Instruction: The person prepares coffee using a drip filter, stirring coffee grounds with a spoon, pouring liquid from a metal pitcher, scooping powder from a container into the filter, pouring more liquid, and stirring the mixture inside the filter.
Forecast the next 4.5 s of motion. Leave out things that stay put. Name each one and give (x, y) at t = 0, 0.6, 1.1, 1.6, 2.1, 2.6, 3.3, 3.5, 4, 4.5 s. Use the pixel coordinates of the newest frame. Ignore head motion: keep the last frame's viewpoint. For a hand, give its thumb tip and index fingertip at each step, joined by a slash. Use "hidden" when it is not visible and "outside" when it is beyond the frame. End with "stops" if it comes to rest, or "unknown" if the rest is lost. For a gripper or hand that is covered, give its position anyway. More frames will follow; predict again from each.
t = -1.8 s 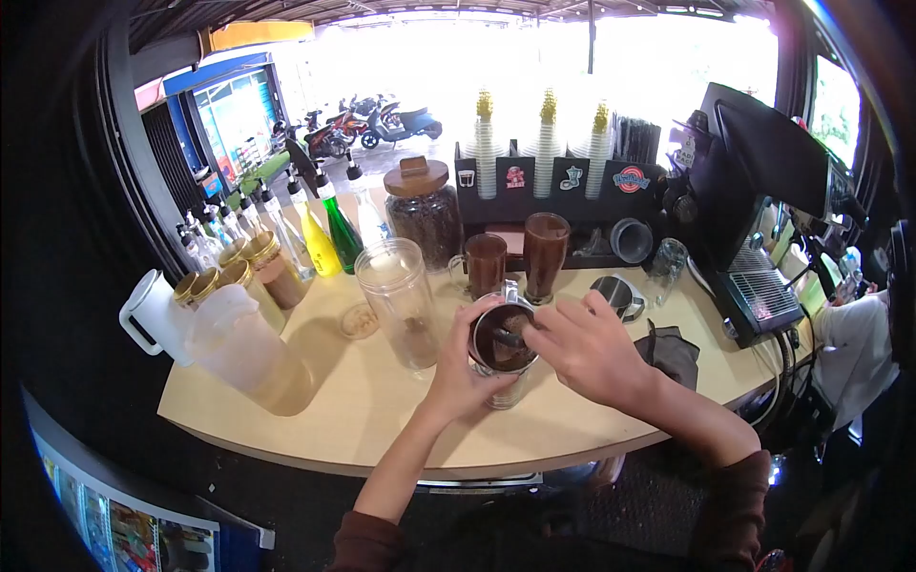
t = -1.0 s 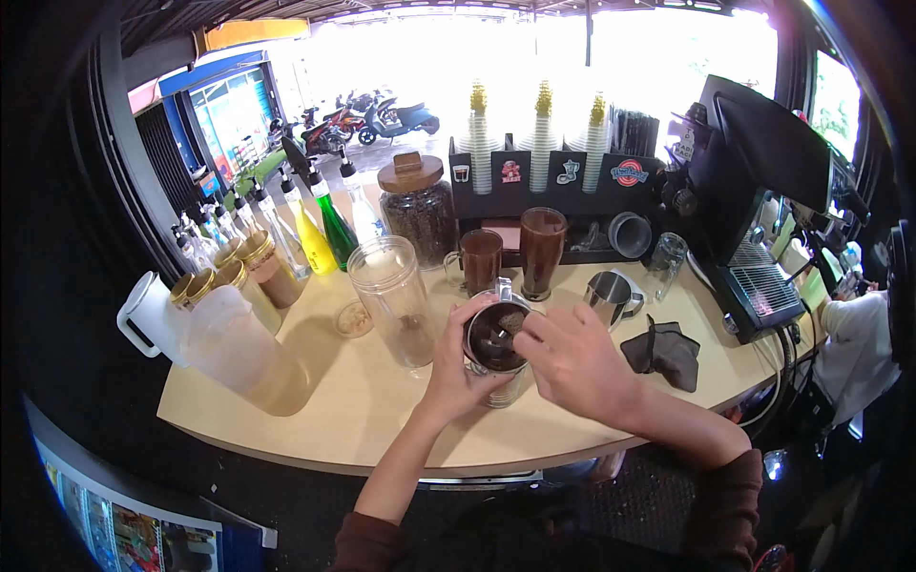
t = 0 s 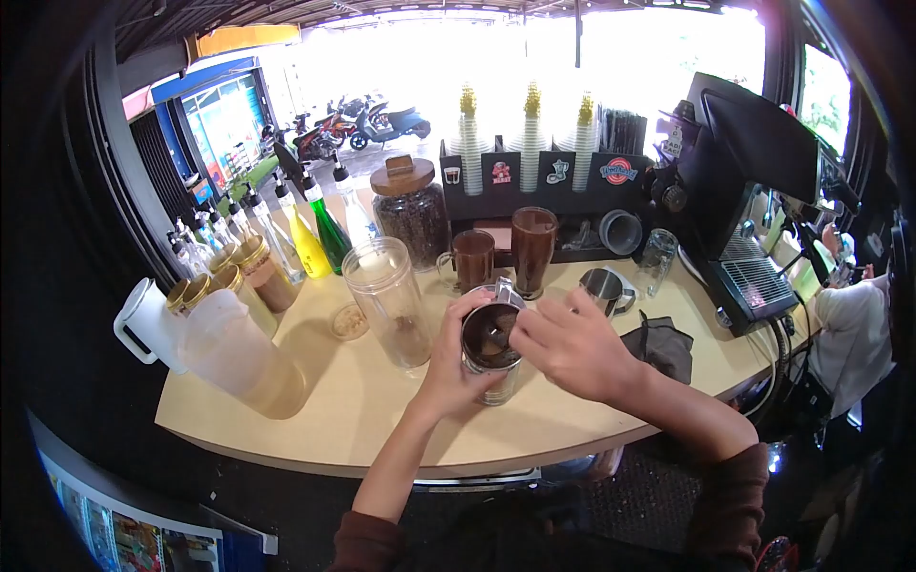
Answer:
metal spoon: (505, 337) (503, 339) (501, 338) (507, 329) (505, 325) (501, 319) (514, 319) (502, 333) (517, 329) (509, 331)
left hand: (508, 368)/(489, 298) (510, 363)/(488, 298) (509, 363)/(487, 300) (511, 366)/(486, 300) (514, 354)/(470, 294) (521, 351)/(466, 298) (505, 365)/(489, 289) (513, 362)/(493, 293) (506, 365)/(495, 285) (512, 367)/(490, 299)
right hand: (533, 353)/(532, 343) (531, 363)/(529, 354) (531, 350)/(529, 341) (539, 346)/(532, 340) (532, 362)/(521, 350) (522, 347)/(519, 335) (540, 348)/(534, 338) (531, 352)/(520, 344) (550, 340)/(548, 332) (527, 326)/(525, 312)

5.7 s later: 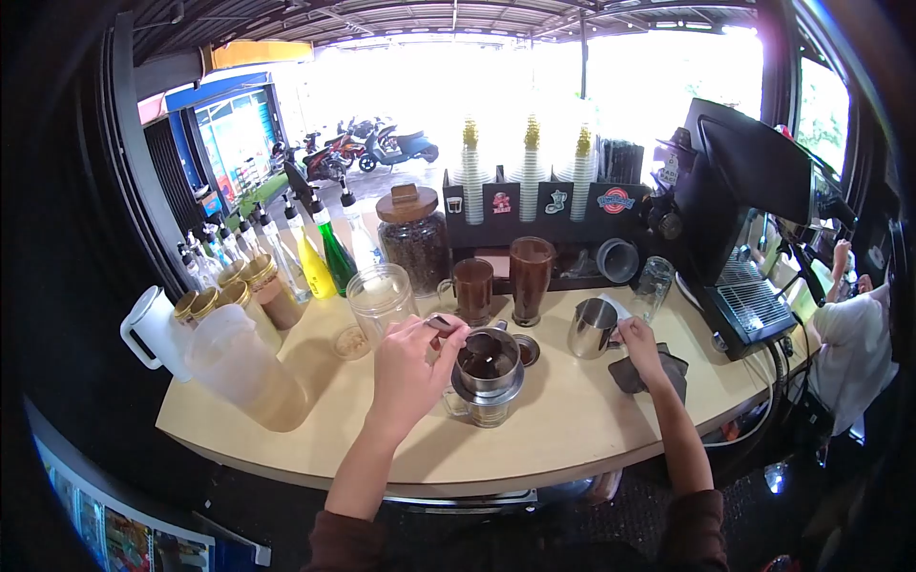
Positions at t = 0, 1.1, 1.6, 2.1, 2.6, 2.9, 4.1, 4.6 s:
metal spoon: (452, 335) (444, 349) (441, 348) (438, 346) (432, 348) (419, 341) (413, 343) (430, 353)
small steel pitcher: (593, 327) (532, 301) (513, 301) (516, 303) (524, 309) (531, 307) (532, 305) (583, 339)
left hand: (460, 333)/(454, 330) (436, 347)/(447, 343) (432, 348)/(444, 342) (431, 346)/(441, 340) (423, 348)/(434, 342) (410, 343)/(421, 337) (402, 345)/(411, 339) (433, 352)/(438, 339)
right hand: (617, 322)/(616, 328) (547, 264)/(569, 266) (523, 272)/(550, 268) (525, 275)/(551, 271) (533, 286)/(560, 279) (543, 281)/(570, 278) (544, 281)/(571, 276) (611, 313)/(620, 321)

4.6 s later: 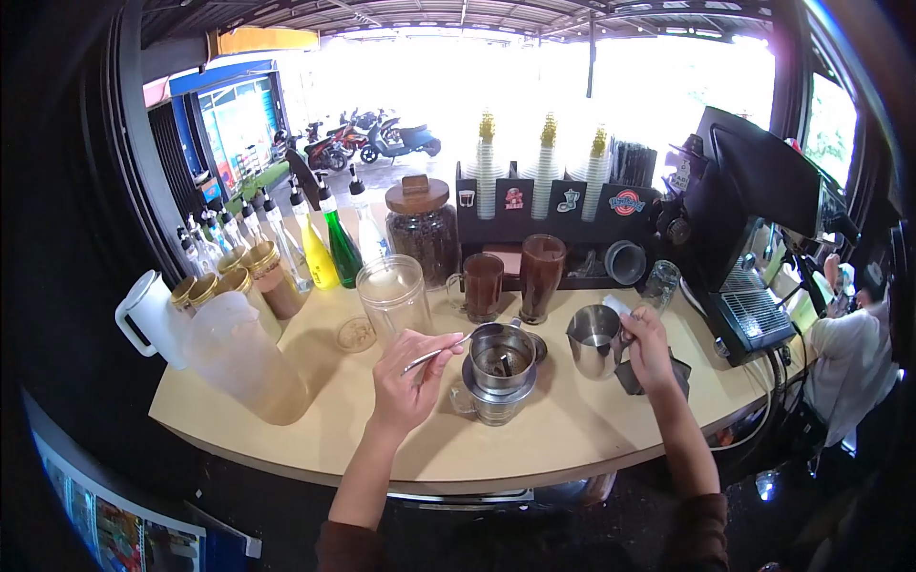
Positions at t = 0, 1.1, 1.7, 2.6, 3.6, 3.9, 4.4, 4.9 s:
metal coffee drip filter: (501, 362) (501, 362) (503, 358) (503, 358) (498, 342) (506, 348) (514, 348) (512, 340)
metal spoon: (448, 349) (518, 365) (536, 333) (543, 354) (530, 366) (544, 371) (558, 374) (546, 369)
left hand: (451, 348)/(457, 334) (512, 377)/(518, 352) (523, 387)/(492, 339) (535, 374)/(490, 334) (512, 370)/(479, 310) (521, 372)/(485, 319) (527, 371)/(498, 323) (522, 368)/(498, 322)
right hand: (622, 314)/(631, 323) (524, 387)/(522, 367) (536, 327)/(530, 327) (549, 347)/(537, 346) (550, 393)/(545, 376) (561, 395)/(556, 379) (574, 385)/(563, 380) (558, 392)/(556, 378)

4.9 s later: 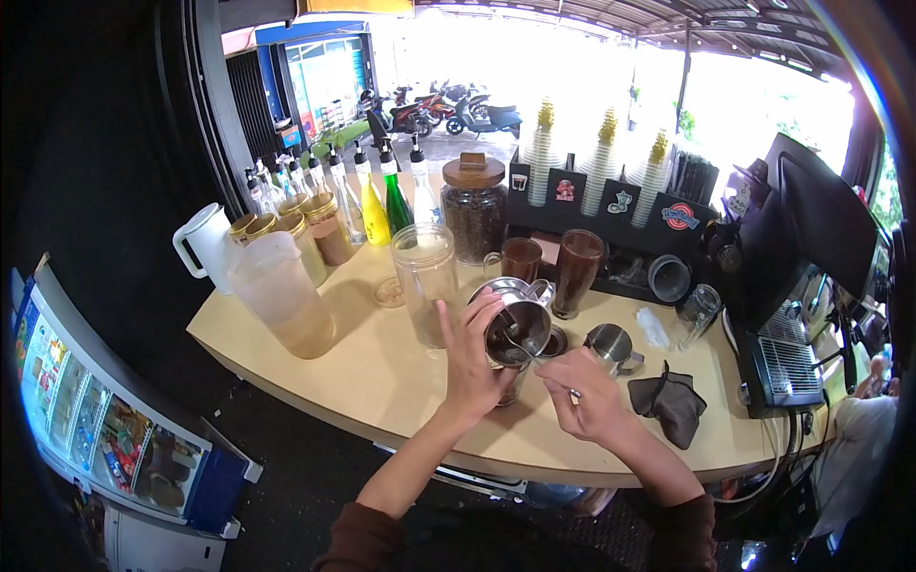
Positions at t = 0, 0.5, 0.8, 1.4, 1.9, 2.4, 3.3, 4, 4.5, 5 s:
metal spoon: (534, 357) (549, 341) (540, 348) (534, 361) (541, 369) (551, 375) (553, 367) (508, 356) (495, 333) (541, 358)
left hand: (522, 354)/(500, 301) (526, 352)/(493, 300) (526, 354)/(486, 298) (536, 360)/(490, 301) (540, 372)/(500, 299) (543, 373)/(510, 304) (528, 364)/(516, 298) (512, 349)/(490, 284) (511, 351)/(499, 282) (519, 361)/(518, 295)
right hand: (542, 384)/(539, 368) (559, 354)/(553, 344) (557, 357)/(548, 349) (523, 382)/(531, 360) (526, 398)/(535, 371) (531, 403)/(539, 374) (542, 382)/(538, 366) (527, 366)/(514, 354) (528, 343)/(522, 334) (555, 358)/(547, 352)

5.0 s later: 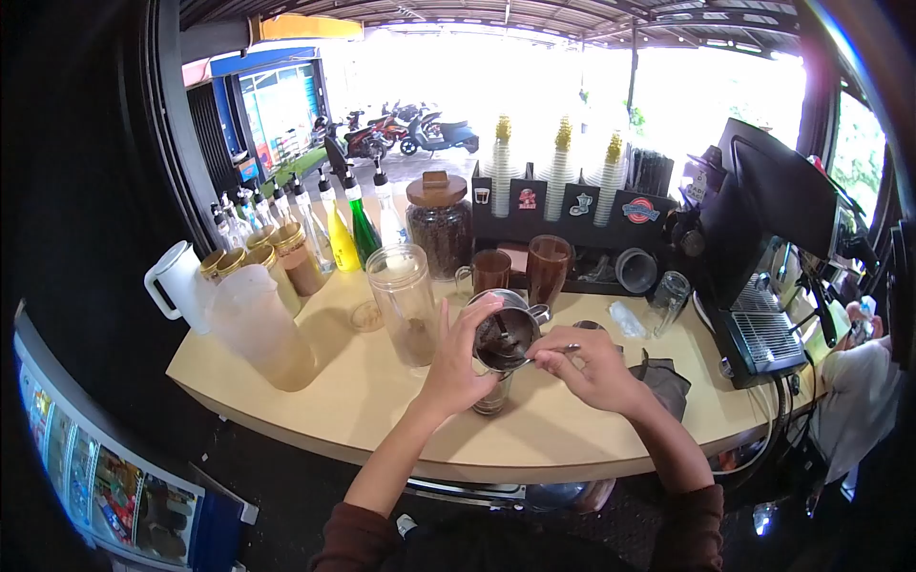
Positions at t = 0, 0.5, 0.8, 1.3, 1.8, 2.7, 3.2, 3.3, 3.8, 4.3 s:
metal coffee drip filter: (504, 332) (482, 321) (483, 318) (483, 322) (493, 334) (495, 336) (496, 337) (495, 337) hidden hidden
metal spoon: (531, 355) (604, 323) (545, 354) (538, 368) (519, 376) stops
small steel pitcher: (591, 330) (591, 330) (591, 330) (591, 330) (588, 349) (566, 285) (510, 255) (504, 256) (491, 255) (485, 257)
left hand: (504, 366)/(497, 302) (497, 350)/(467, 292) (500, 346)/(461, 288) (502, 349)/(463, 290) (514, 361)/(471, 304) (502, 371)/(486, 302) (499, 372)/(498, 307) (498, 373)/(498, 306) unknown
right hand: (541, 356)/(532, 352) (615, 329)/(605, 324) (554, 382)/(543, 365) (552, 397)/(539, 378) (613, 352)/(611, 352) (622, 278)/(630, 281) (567, 251)/(586, 253) (561, 255)/(578, 256) (544, 258)/(566, 258) (537, 261)/(561, 258)

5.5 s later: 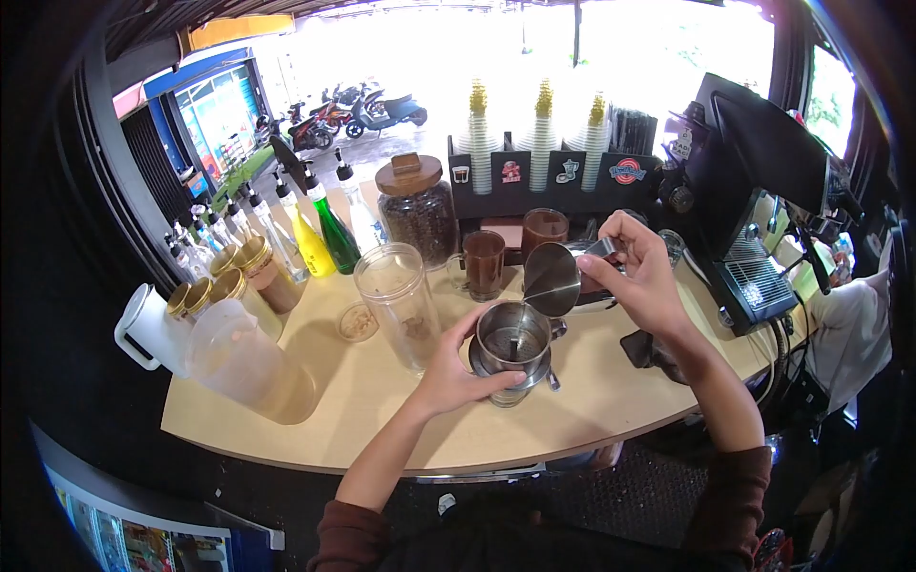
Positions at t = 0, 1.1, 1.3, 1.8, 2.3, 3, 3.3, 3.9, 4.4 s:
metal coffee drip filter: (512, 340) (500, 326) (500, 327) (503, 334) (500, 328) (495, 321) (498, 322) (506, 346) (513, 347)
small steel pitcher: (564, 280) (562, 278) (565, 280) (564, 277) (566, 279) (610, 326) (599, 324) stops
left hand: (523, 379)/(506, 305) (513, 358)/(488, 290) (506, 361)/(485, 292) (513, 369)/(492, 295) unknown
right hand: (577, 260)/(601, 251) (577, 257)/(600, 249) (581, 260)/(607, 253) (582, 257)/(606, 250) (584, 260)/(607, 255) (631, 308)/(640, 310) (623, 305)/(631, 312) stops

